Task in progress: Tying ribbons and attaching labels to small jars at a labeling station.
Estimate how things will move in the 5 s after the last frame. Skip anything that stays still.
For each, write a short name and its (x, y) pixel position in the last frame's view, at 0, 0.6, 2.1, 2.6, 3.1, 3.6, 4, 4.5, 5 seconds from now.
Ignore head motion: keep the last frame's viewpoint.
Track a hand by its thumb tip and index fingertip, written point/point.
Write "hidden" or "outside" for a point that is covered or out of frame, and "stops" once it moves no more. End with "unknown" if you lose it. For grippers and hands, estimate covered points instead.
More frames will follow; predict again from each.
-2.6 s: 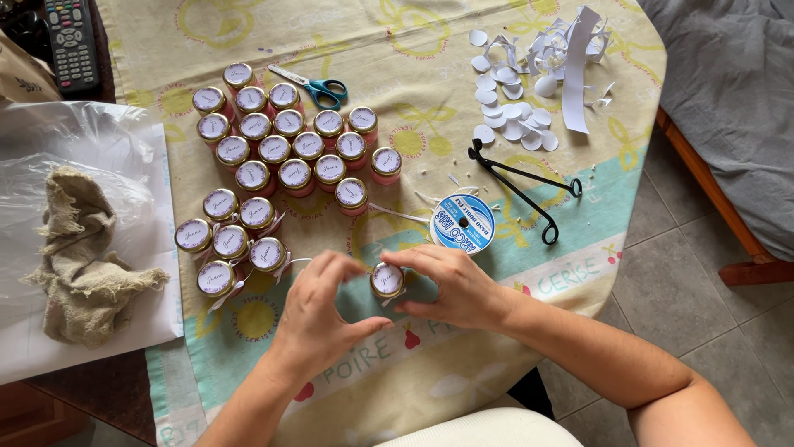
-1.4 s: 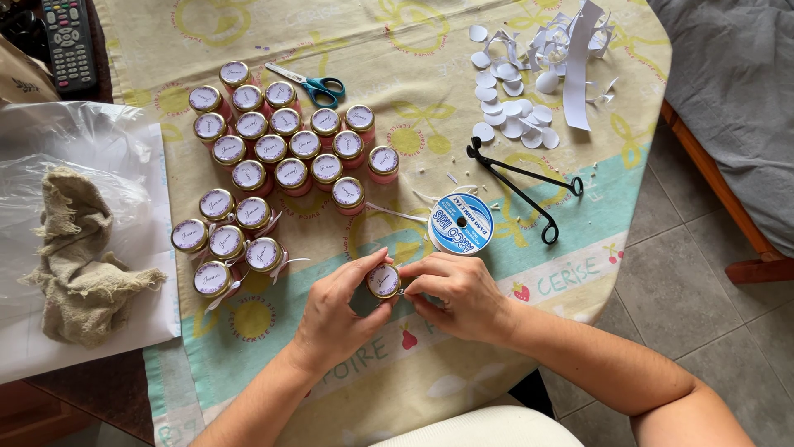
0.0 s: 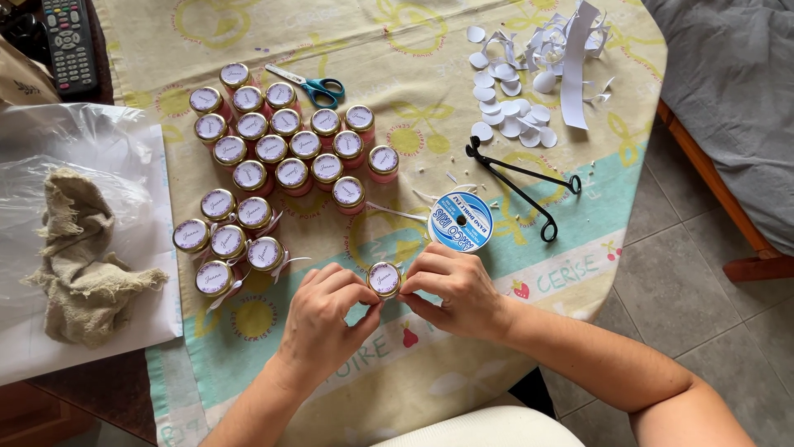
small pink jar with gold lid: (385, 281) (387, 279) (387, 284) (387, 287) (387, 289) (393, 295) (394, 300) (395, 300) (391, 295)
black wick trimmer: (522, 185) (522, 185) (522, 185) (514, 186) (526, 222) (474, 262) (363, 257) (381, 247) (470, 277)
left hand: (380, 301)/(372, 305) (381, 305)/(369, 255) (386, 291)/(382, 268) (387, 296)/(383, 272) (388, 302)/(382, 273) (396, 313)/(384, 276) (402, 317)/(392, 286) (402, 309)/(395, 285) (395, 309)/(388, 277)
right hand: (398, 289)/(403, 292) (393, 302)/(400, 262) (564, 219)/(563, 178) (545, 244)/(543, 199) (552, 252)/(556, 236) (508, 315)/(504, 284) (408, 299)/(421, 275) (413, 296)/(430, 275) (517, 326)/(508, 290)

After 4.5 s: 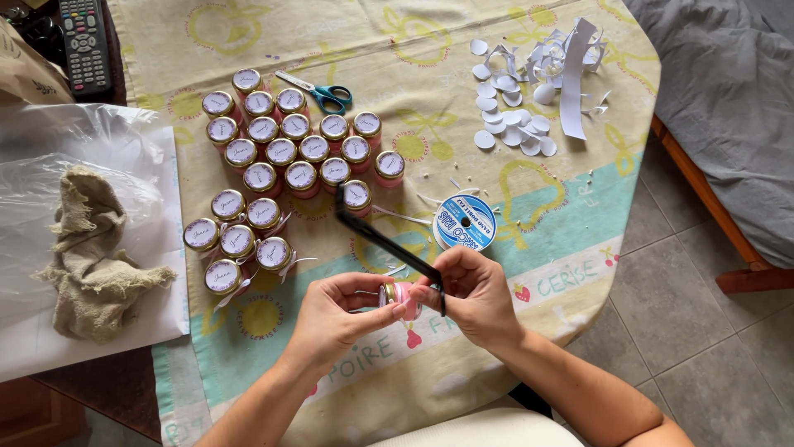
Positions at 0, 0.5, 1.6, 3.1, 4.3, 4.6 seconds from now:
black wick trimmer: (390, 246) (475, 277) (395, 246) (479, 303) (479, 313) (479, 317)
left hand: (406, 309)/(400, 286) (399, 309)/(392, 278) (409, 301)/(418, 298) (404, 286)/(405, 291) stops
right hand: (417, 296)/(434, 277) (518, 327)/(509, 293) (419, 294)/(437, 275) (518, 334)/(516, 325) (522, 359)/(531, 337) (518, 367)/(537, 352)

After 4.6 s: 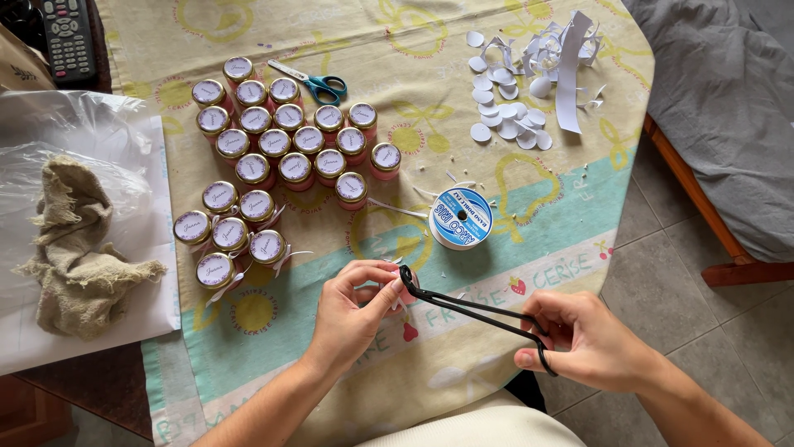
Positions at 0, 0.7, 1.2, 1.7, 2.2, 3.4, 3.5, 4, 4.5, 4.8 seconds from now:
small pink jar with gold lid: (398, 288) (397, 290) (397, 282) (317, 233) hidden (296, 212) stops
black wick trimmer: (474, 309) (468, 312) (525, 202) (548, 192) (631, 172) stops
left hand: (401, 282)/(403, 286) (402, 284)/(403, 287) (388, 302)/(404, 269) (318, 243)/(324, 223) (337, 221)/(347, 178) (441, 167)/(437, 176) (453, 157)/(447, 168) (490, 155)/(496, 156) (396, 162)/(399, 153) (406, 203)/(397, 200)
right hand: (512, 359)/(530, 344) (510, 356)/(531, 356) (539, 239)/(557, 228) (532, 229)/(548, 189) (512, 239)/(511, 211) (502, 259)/(524, 197) (511, 256)/(535, 196) (531, 241)/(546, 205) (486, 182)/(481, 180) (460, 173)/(466, 175)

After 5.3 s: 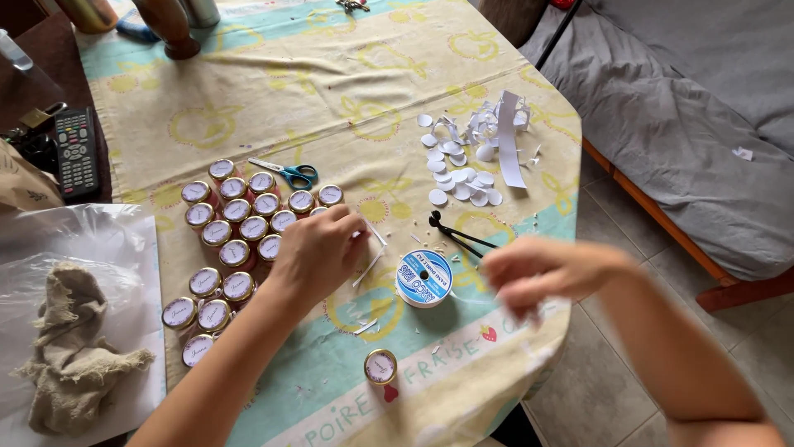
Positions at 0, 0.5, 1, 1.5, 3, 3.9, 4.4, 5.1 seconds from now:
ribbon spool with blue label: (423, 278) (423, 278) (423, 278) (432, 266) (425, 258) stops
length of white ribbon: hidden hidden (432, 387) (432, 383) (433, 373) (362, 385) (354, 398) (444, 363)
left hand: (362, 236)/(358, 238) (336, 241)/(335, 242) (376, 300)/(372, 278) (392, 295)/(395, 288) (396, 299)/(402, 287) (421, 332)/(425, 317) (400, 306)/(400, 300) (433, 400)/(423, 417)
right hand: (502, 298)/(489, 304) (361, 218)/(358, 215) (462, 355)/(438, 339) (432, 294)/(413, 237) (527, 282)/(519, 244) (440, 317)/(425, 316) (430, 271)/(416, 270) (463, 331)/(441, 326)

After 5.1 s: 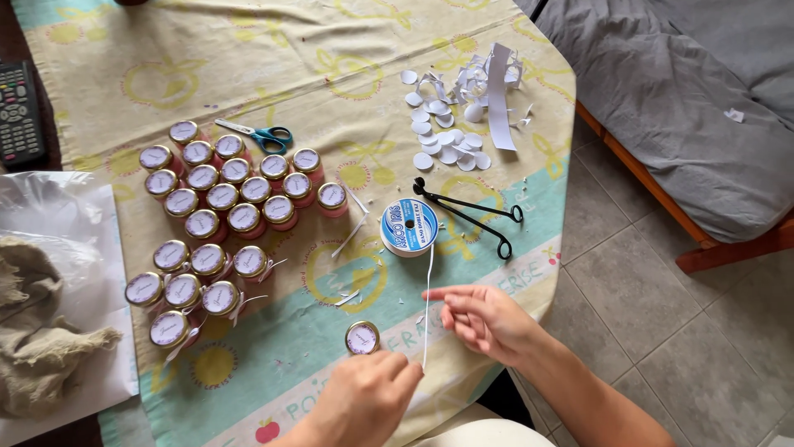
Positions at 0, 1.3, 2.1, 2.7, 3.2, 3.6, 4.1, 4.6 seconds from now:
black wick trimmer: (466, 212) (462, 211) (515, 302) (495, 312) (487, 319) (485, 321) (471, 211) (467, 215)
length of white ribbon: (426, 335) (423, 377) (421, 380) (415, 383) (411, 385) (405, 384) (345, 370) (363, 363)
left hand: (415, 371)/(404, 388) (419, 287)/(426, 269) (424, 288)/(431, 259) (422, 298)/(425, 275) (425, 312)/(440, 273) (423, 309)/(437, 268) (400, 276)/(403, 206) (315, 271)/(275, 214)
right hand: (446, 301)/(424, 296) (499, 246)/(497, 221) (569, 324)/(544, 329) (546, 325)/(532, 339) (540, 337)/(524, 347) (531, 344)/(526, 341) (495, 248)/(507, 231) (379, 343)/(368, 319)

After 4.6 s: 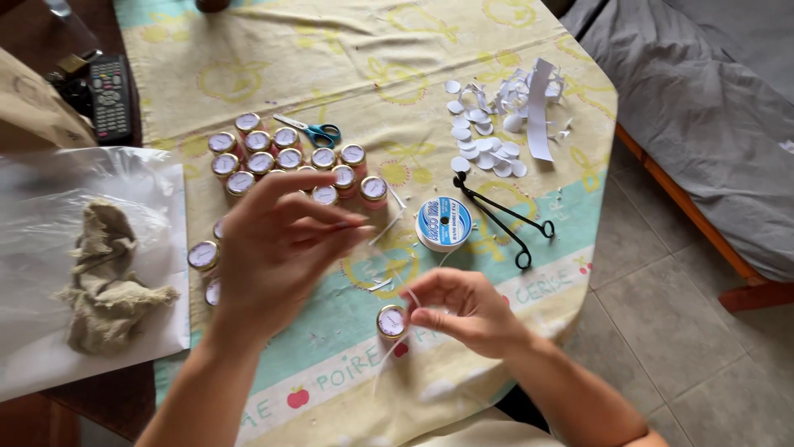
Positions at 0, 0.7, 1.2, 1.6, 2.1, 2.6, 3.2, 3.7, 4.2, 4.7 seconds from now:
small pink jar with gold lid: (392, 323) (392, 323) (392, 323) (380, 296) (379, 302) stops
length of white ribbon: (397, 338) (398, 304) (400, 340) (381, 317) (384, 344) (386, 346) (391, 342) (390, 350) (394, 343) (389, 341)
left hand: (369, 238)/(341, 184) (378, 316)/(376, 318) (383, 351)/(383, 354) (378, 319)/(382, 326) (386, 339)/(400, 348) (391, 344)/(402, 355) (394, 357)/(401, 356) (400, 366)/(399, 375) (394, 353)/(393, 336) (381, 362)/(378, 343)
right hand: (413, 321)/(404, 298) (418, 309)/(419, 305) (414, 346)/(423, 345) (383, 324)/(389, 329) (388, 319)/(404, 329) (409, 361)/(406, 360) (405, 357)/(400, 351) (399, 350)/(393, 344) (397, 354)/(401, 348) (413, 333)/(407, 323)

